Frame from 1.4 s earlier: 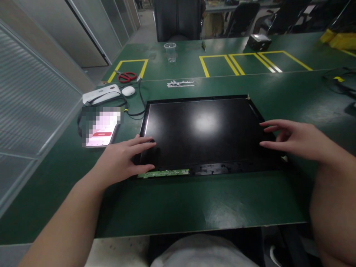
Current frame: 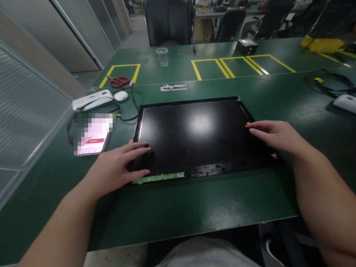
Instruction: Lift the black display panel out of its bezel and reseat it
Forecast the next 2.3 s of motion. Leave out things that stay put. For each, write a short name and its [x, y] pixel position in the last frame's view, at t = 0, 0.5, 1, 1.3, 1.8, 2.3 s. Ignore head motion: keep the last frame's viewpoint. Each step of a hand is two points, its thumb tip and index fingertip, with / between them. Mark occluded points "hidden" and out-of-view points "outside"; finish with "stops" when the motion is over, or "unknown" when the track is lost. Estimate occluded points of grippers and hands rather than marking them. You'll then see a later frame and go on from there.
black display panel: [197, 134] [196, 134] [195, 134] [192, 131] [188, 132] [186, 133]
left hand: [150, 169]/[149, 150] [143, 154]/[139, 139] [137, 150]/[138, 144] [132, 143]/[135, 136] [129, 140]/[131, 132] [138, 143]/[135, 133]
right hand: [248, 131]/[245, 129] [256, 124]/[254, 122] [253, 130]/[254, 127] stops

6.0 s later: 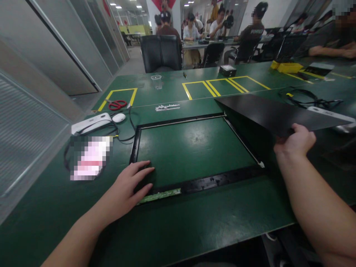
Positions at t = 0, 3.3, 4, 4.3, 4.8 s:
black display panel: [270, 113] [175, 145] [171, 148] [174, 147] [180, 148]
left hand: [149, 184]/[155, 169] [102, 160]/[106, 146] [105, 161]/[109, 144] [113, 161]/[118, 144] [121, 162]/[125, 146]

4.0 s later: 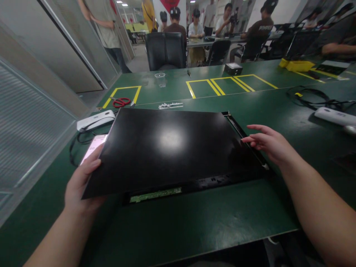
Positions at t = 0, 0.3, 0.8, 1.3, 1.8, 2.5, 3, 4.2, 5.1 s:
black display panel: [172, 147] [175, 146] [181, 147] [184, 147] stops
left hand: [106, 157]/[111, 141] [114, 158]/[119, 141] [122, 159]/[127, 144] [131, 160]/[132, 146] [135, 162]/[134, 147] [137, 165]/[134, 147] [138, 164]/[135, 147] stops
right hand: [248, 136]/[246, 128] [247, 135]/[246, 129] [248, 135]/[249, 130] [249, 135]/[250, 131] [250, 136]/[250, 133] [248, 139]/[247, 136] [247, 138]/[246, 138] [247, 139]/[245, 139] [247, 139]/[244, 140]

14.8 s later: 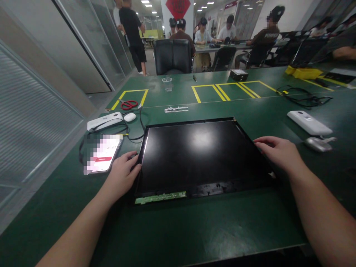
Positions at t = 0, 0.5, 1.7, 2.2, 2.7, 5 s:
black display panel: [195, 153] [194, 153] [191, 153] [191, 153] [193, 153] [246, 118]
left hand: [140, 163]/[144, 159] [138, 160]/[137, 149] [152, 166]/[144, 153] [149, 165]/[142, 153] [148, 165]/[143, 151] [144, 161]/[140, 162]
right hand: [256, 144]/[255, 144] [255, 145]/[252, 145] [253, 146]/[250, 144] [253, 146]/[249, 144] [253, 146]/[250, 144] [284, 133]/[280, 123]

